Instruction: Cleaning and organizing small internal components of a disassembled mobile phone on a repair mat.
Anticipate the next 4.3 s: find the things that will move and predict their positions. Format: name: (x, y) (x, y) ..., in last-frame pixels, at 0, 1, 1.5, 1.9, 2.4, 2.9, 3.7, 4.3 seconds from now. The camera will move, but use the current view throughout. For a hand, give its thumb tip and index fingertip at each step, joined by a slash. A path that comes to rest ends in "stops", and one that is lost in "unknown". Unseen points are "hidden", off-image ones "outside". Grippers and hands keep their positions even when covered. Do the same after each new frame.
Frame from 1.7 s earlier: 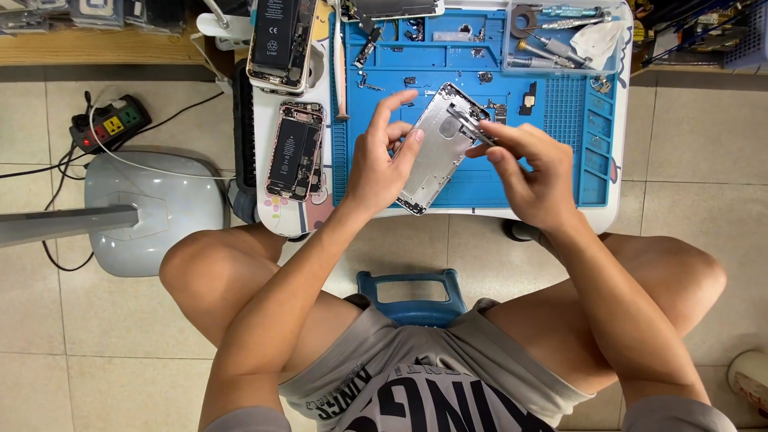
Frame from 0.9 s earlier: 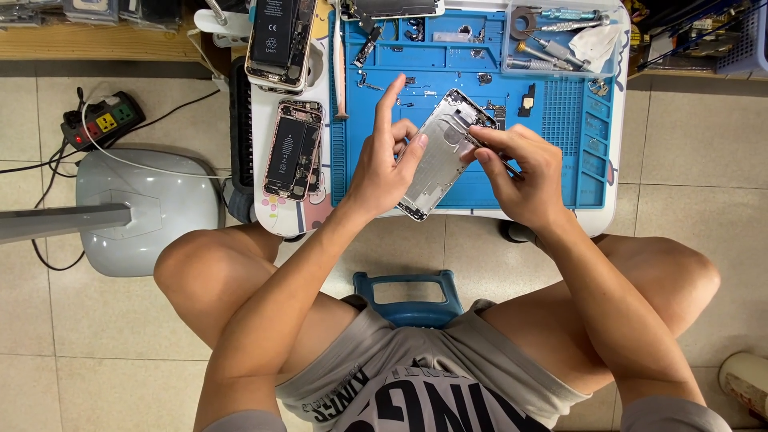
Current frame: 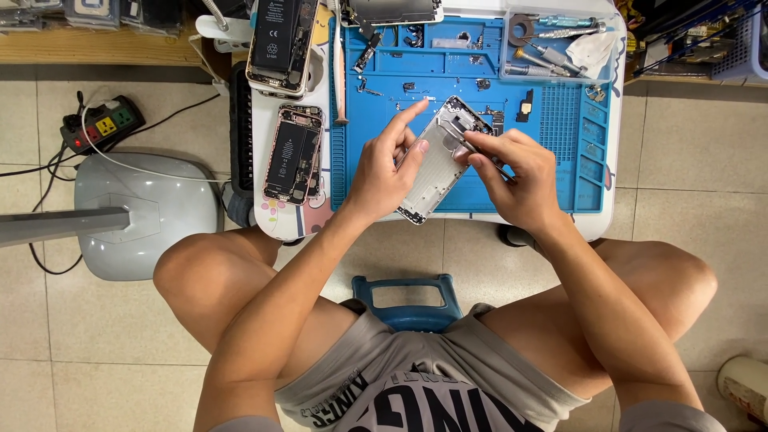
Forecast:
silver phone back housing: (442, 161) (432, 161) (433, 155) (438, 165) (438, 164) (437, 164) (442, 185) (442, 184)
left hand: (420, 143)/(425, 101) (411, 141)/(419, 118) (410, 137)/(416, 113) (419, 146)/(429, 124) (420, 146)/(430, 124) (418, 145)/(429, 122) (428, 166)/(444, 145) (427, 165)/(444, 144)
right hand: (472, 154)/(464, 135) (484, 152)/(477, 143) (483, 157)/(474, 158) (480, 151)/(471, 147) (475, 153)/(466, 145) (478, 154)/(471, 141) (492, 145)/(489, 138) (490, 145)/(485, 142)

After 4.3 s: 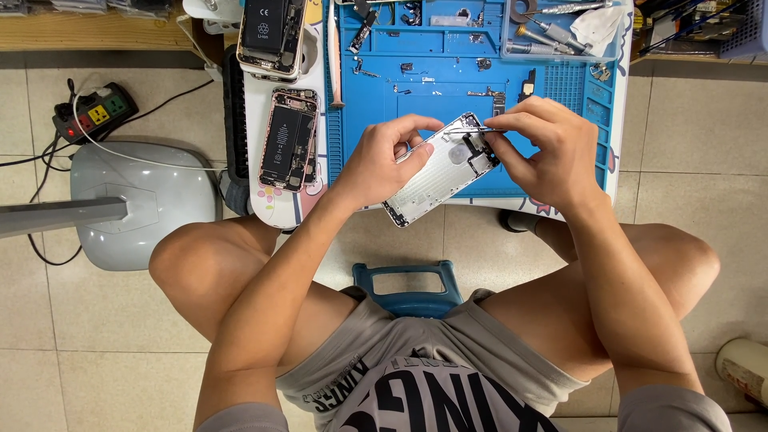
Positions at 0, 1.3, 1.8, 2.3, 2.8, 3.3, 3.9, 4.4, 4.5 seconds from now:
silver phone back housing: (442, 169) (432, 162) (416, 209) (399, 194) (414, 153) (451, 117) stops
metal tweezers: (484, 130) (482, 128) (412, 73) (390, 53) (558, 100) (598, 112) (585, 125) stops
left hand: (426, 149)/(444, 127) (416, 142)/(430, 119) (407, 185)/(425, 164) (386, 173)/(398, 152) (395, 136)/(403, 118) (441, 109)/(461, 98) (444, 128)/(459, 93) (424, 106)/(456, 92) (427, 107)/(457, 91)
right hand: (491, 127)/(486, 125) (486, 128)/(481, 124) (424, 73)/(418, 70) (408, 58)/(404, 53) (557, 110)/(559, 100) (593, 126)/(598, 120) (594, 58)/(606, 64) (576, 46)/(581, 40) (582, 41)/(587, 37)

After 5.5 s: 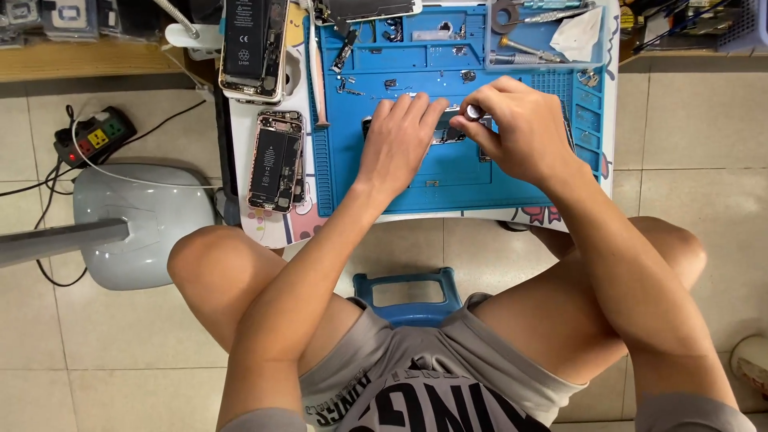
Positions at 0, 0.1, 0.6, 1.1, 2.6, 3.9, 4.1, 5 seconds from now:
silver precision screwdriver: (473, 113) (471, 112) (463, 110) (460, 112) (443, 115) (437, 112) (440, 113) (571, 23)
left hand: (430, 127)/(441, 102) (430, 126)/(442, 101) (427, 126)/(439, 108) (422, 123)/(435, 113) (428, 138)/(416, 110) (425, 133)/(416, 117) stops
right hand: (462, 115)/(468, 113) (460, 115)/(466, 114) (453, 113)/(460, 112) (452, 112)/(459, 113) (444, 115)/(435, 102) (441, 112)/(439, 101) (446, 110)/(443, 105) (596, 23)/(591, 20)

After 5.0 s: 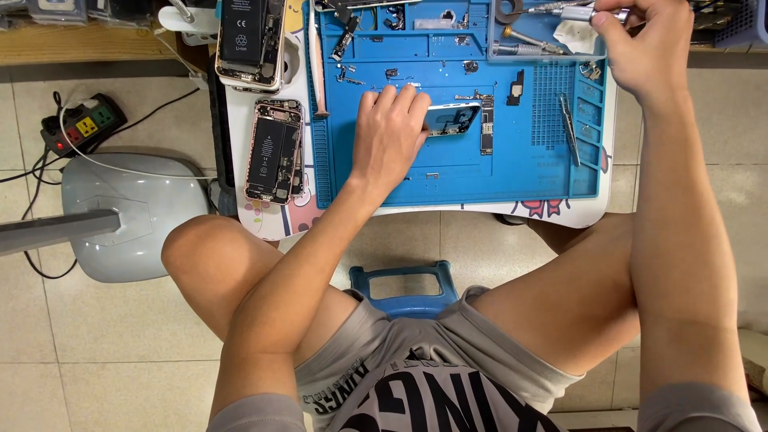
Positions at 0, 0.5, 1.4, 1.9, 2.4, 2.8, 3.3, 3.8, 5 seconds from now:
metal tweezers: (570, 128) (570, 128) (558, 173) (513, 134) (488, 147) (482, 145) (480, 143) (480, 143) (486, 138)
silver precision screwdriver: (576, 13) (545, 28) (546, 41) stops
left hand: (428, 129)/(421, 106) (427, 127)/(422, 107) (428, 132)/(422, 108) (424, 145)/(424, 122) (424, 136)/(424, 113) (414, 121)/(420, 110) (408, 112)/(419, 112) (406, 113)/(419, 114) (405, 118)/(420, 113)
right hand: (600, 14)/(595, 11) (560, 33)/(563, 24) (560, 144)/(547, 141) (477, 144)/(478, 139) (456, 139)/(460, 136) (450, 139)/(452, 136) (449, 136)/(452, 136) stops

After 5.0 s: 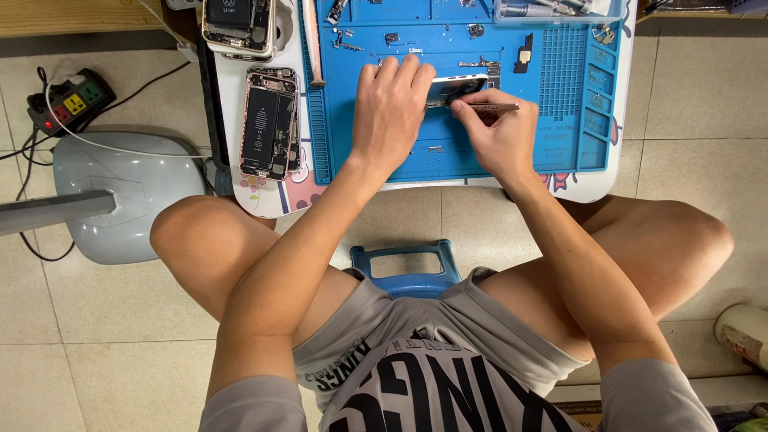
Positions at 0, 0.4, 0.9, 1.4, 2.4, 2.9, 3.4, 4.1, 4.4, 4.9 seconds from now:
metal tweezers: (492, 107) (482, 118) (480, 119) (484, 115) (595, 89) (578, 95) stops
silver precision screwdriver: (566, 5) (566, 5) (566, 5) (566, 5) (566, 5) (566, 5) outside (608, 16) (513, 80) (490, 83)
left hand: (406, 88)/(422, 81) (407, 87)/(421, 80) (405, 84)/(421, 80) (406, 83)/(423, 79) (434, 103)/(424, 73) (435, 95)/(425, 74) (422, 86)/(424, 82) (426, 97)/(427, 80) stops
right hand: (456, 101)/(456, 105) (451, 109)/(452, 111) (452, 111)/(452, 111) (453, 107)/(453, 109) (576, 86)/(576, 62) (555, 121)/(561, 82) outside (543, 35)/(539, 51) (482, 89)/(480, 87) (466, 85)/(470, 83)

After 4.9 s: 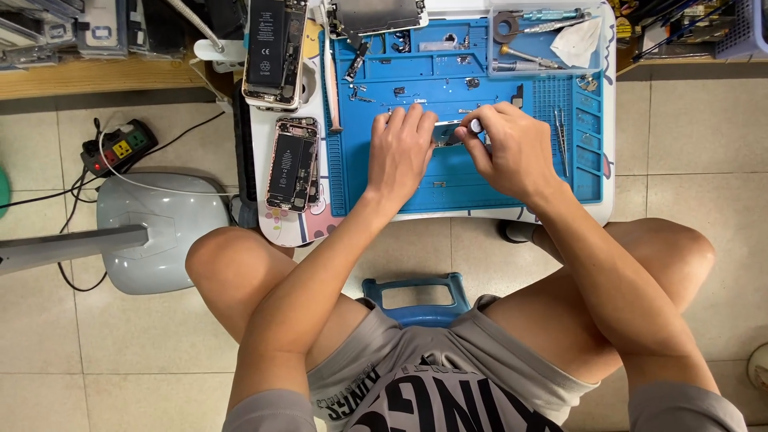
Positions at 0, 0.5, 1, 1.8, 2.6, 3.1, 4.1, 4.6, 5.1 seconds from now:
silver precision screwdriver: (473, 127) (470, 127) (468, 127) (450, 124) (458, 121) (467, 140) (477, 132) (469, 129) (470, 128)
left hand: (430, 143)/(433, 124) (428, 142)/(431, 126) (426, 142)/(430, 126) (420, 125)/(426, 125) (420, 125)/(427, 124) (421, 130)/(429, 125) (432, 136)/(430, 122) stops
right hand: (464, 129)/(467, 127) (462, 128)/(464, 127) (460, 129)/(462, 129) (457, 128)/(447, 115) (461, 118)/(455, 112) (471, 129)/(465, 124) (480, 120)/(474, 117) stops

